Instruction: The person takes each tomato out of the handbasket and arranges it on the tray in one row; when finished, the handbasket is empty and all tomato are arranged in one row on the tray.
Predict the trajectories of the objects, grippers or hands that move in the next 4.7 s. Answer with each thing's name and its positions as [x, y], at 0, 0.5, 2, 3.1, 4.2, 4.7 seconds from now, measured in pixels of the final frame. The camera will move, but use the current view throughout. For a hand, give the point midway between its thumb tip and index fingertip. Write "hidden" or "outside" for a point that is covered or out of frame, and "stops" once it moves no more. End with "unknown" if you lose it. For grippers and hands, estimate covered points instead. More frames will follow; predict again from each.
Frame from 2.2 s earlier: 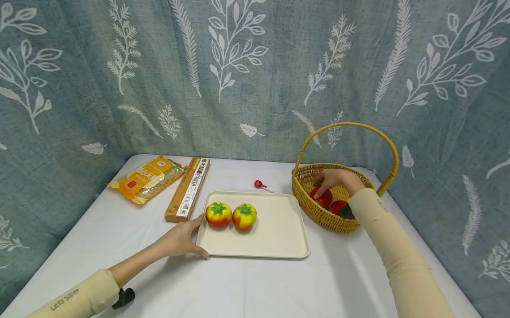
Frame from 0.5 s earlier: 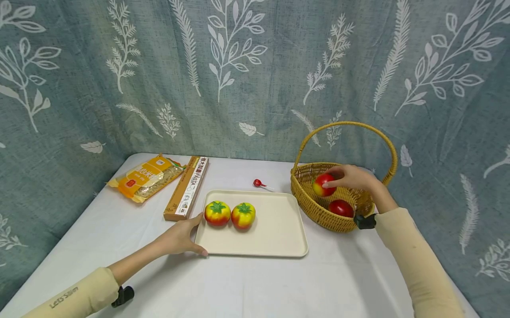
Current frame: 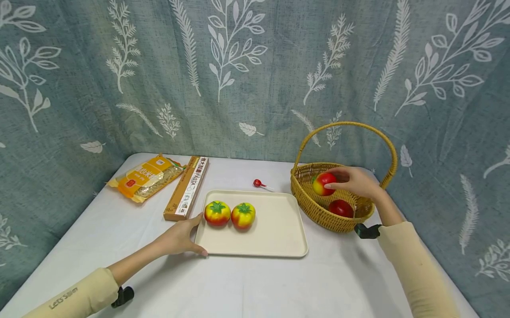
red and yellow tomato: [324, 184] [322, 181] [280, 208] [271, 220] [280, 226] [278, 223]
right hand: [329, 178] [328, 176] [287, 204] [279, 215] [289, 220] [288, 218]

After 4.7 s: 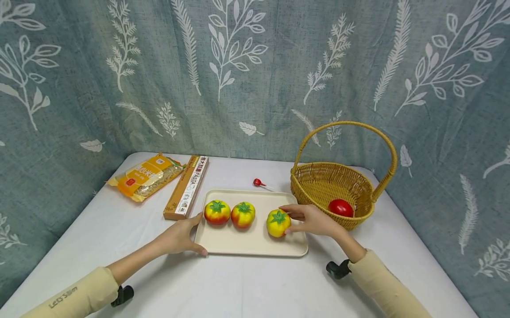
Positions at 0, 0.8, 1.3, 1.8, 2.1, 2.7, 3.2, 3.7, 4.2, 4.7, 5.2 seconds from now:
red and yellow tomato: [278, 223] [268, 219] stops
right hand: [288, 218] [278, 213] [276, 213] [276, 212] [276, 212] [279, 210] [284, 208] [296, 203] [310, 197] [322, 193] [331, 194]

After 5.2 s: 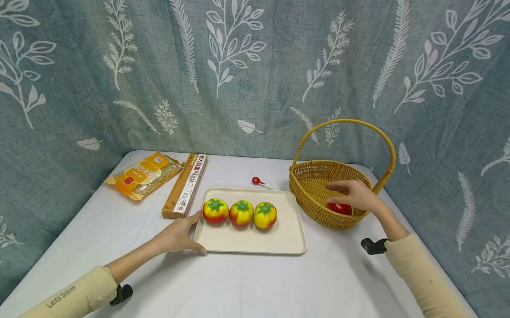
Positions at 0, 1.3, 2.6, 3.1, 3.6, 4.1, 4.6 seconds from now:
red and yellow tomato: [339, 208] [339, 206] [337, 195] [335, 189] [331, 188] [325, 191] [320, 193]
right hand: [329, 192] [334, 199] [336, 188] [336, 182] [335, 181] [332, 184] [328, 187]

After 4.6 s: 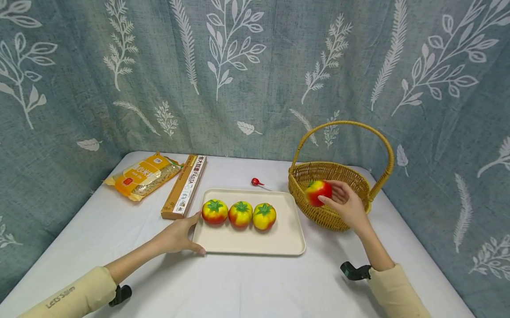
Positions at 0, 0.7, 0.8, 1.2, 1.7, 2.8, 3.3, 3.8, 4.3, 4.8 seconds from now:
red and yellow tomato: [319, 193] [307, 205] [305, 207] [297, 214] [293, 221] [292, 223] [291, 222] [291, 219] [290, 218] [288, 214]
right hand: [327, 188] [314, 199] [313, 200] [305, 209] [300, 214] [298, 219] [298, 219] [297, 214] [296, 214] [294, 209]

